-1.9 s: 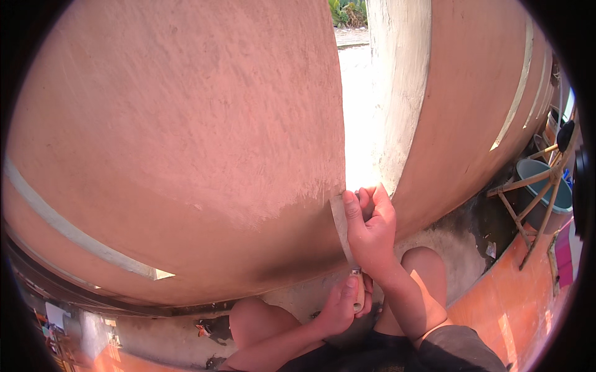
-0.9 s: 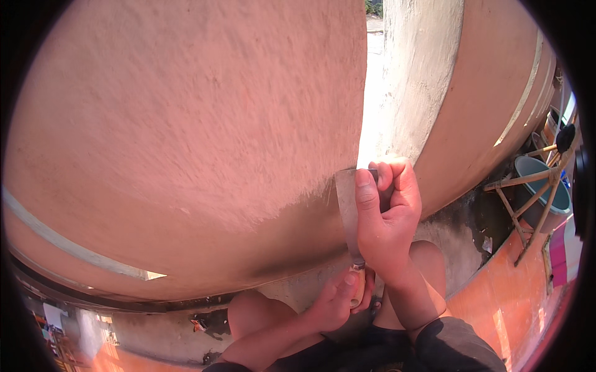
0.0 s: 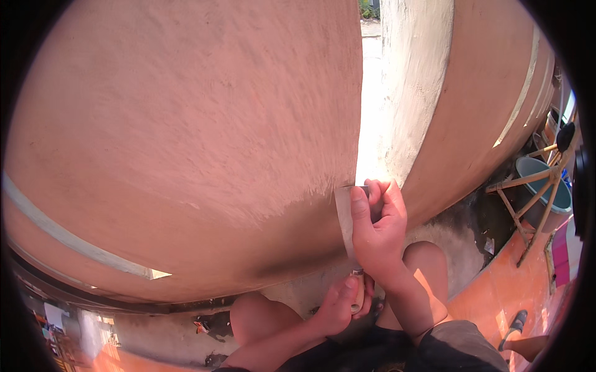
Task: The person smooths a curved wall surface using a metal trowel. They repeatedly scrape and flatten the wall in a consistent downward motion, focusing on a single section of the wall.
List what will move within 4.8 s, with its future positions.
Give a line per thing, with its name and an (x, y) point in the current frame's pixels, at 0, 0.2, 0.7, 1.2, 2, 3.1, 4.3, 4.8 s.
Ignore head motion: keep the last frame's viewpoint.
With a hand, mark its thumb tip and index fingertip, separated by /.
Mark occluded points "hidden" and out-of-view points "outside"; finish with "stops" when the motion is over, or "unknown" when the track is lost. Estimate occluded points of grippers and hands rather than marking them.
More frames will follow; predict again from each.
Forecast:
metal trowel with wooden handle: (350, 242) (346, 239) (353, 233) (351, 232) (364, 223) (299, 261) (293, 252) (294, 255)
left hand: (349, 274)/(373, 291) (344, 272)/(367, 288) (347, 268)/(368, 286) (347, 268)/(367, 283) (346, 262)/(365, 281) (278, 255)/(307, 257) (265, 236)/(299, 256) (268, 233)/(302, 259)
right hand: (355, 188)/(367, 198) (355, 184)/(366, 193) (358, 178)/(374, 191) (357, 182)/(372, 196) (361, 216)/(388, 184) (298, 295)/(293, 286) (292, 290)/(283, 276) (298, 296)/(283, 293)

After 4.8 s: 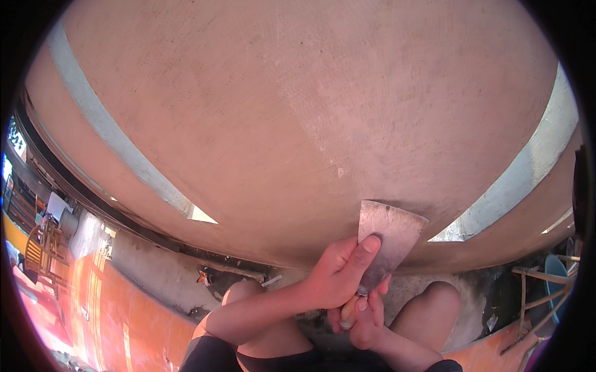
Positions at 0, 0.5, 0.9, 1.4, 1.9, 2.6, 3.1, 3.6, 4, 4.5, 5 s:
metal trowel with wooden handle: (377, 260) (388, 260) (392, 266) (398, 262) (396, 264) (401, 260) (397, 265) (399, 261) (395, 267) (396, 264) (396, 262)
left hand: (374, 231)/(385, 267) (380, 226)/(398, 259) (389, 235)/(399, 271) (391, 232)/(404, 263) (392, 232)/(405, 263) (394, 226)/(407, 264) (393, 229)/(406, 266) (393, 227)/(408, 263) (390, 230)/(404, 265) (390, 230)/(402, 266) (391, 225)/(401, 266)
right hand: (357, 301)/(340, 291) (365, 304)/(345, 297) (373, 305)/(350, 300) (365, 307)/(348, 305) (381, 303)/(354, 309) (379, 297)/(354, 299) (380, 300)/(354, 306) (379, 299)/(354, 304) (376, 301)/(352, 301) (376, 301)/(351, 303) (370, 298)/(349, 305)

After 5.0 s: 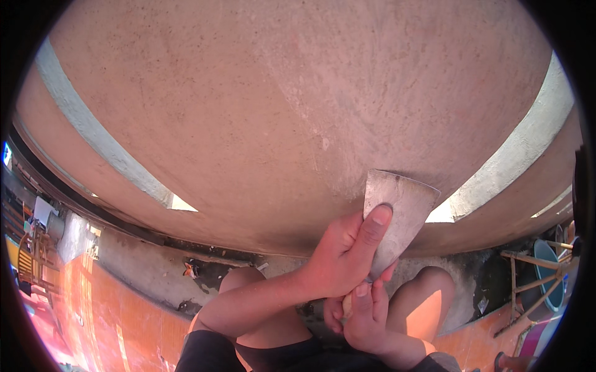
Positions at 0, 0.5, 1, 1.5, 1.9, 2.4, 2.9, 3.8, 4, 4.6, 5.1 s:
metal trowel with wooden handle: (386, 244) (384, 247) (382, 253) (386, 237) (378, 249) (386, 247) (400, 233) (376, 203) (380, 248) (358, 260) (388, 249)
left hand: (381, 204)/(392, 248) (377, 207)/(389, 254) (377, 210)/(389, 253) (382, 194)/(393, 243) (374, 211)/(386, 255) (382, 209)/(394, 248) (390, 192)/(405, 240) (362, 198)/(395, 235) (374, 235)/(387, 267) (347, 255)/(357, 285) (374, 259)/(379, 287)
right hand: (361, 283)/(339, 292) (360, 286)/(336, 293) (358, 290)/(336, 295) (358, 279)/(329, 287) (358, 288)/(333, 295) (366, 287)/(340, 289) (376, 280)/(348, 285) (372, 252)/(355, 251) (366, 268)/(353, 272) (402, 264)/(381, 236) (393, 215)/(381, 215)

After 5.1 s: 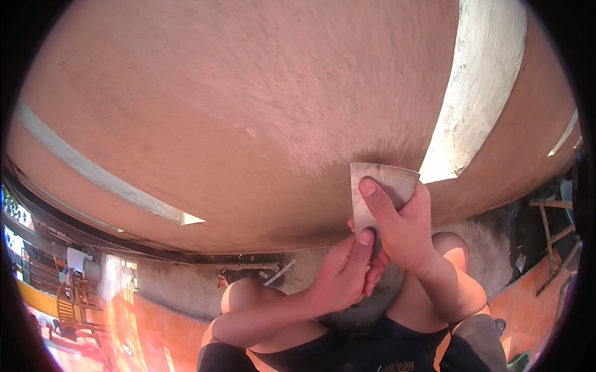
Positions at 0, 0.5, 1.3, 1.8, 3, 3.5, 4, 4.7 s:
metal trowel with wooden handle: (374, 220) (371, 215) (369, 220) (369, 221) (368, 216) stops
left hand: (363, 233)/(381, 262) (365, 226)/(382, 256) (367, 229)/(378, 264) (365, 230)/(377, 265) (364, 224)/(377, 261) (364, 220)/(376, 258) (359, 213)/(372, 252) (361, 215)/(373, 254)
right hand: (363, 182)/(358, 186) (362, 170)/(356, 184) (366, 167)/(355, 183) (366, 171)/(356, 184) (366, 163)/(356, 178) (366, 157)/(357, 178) (362, 151)/(359, 182) (365, 157)/(360, 175)

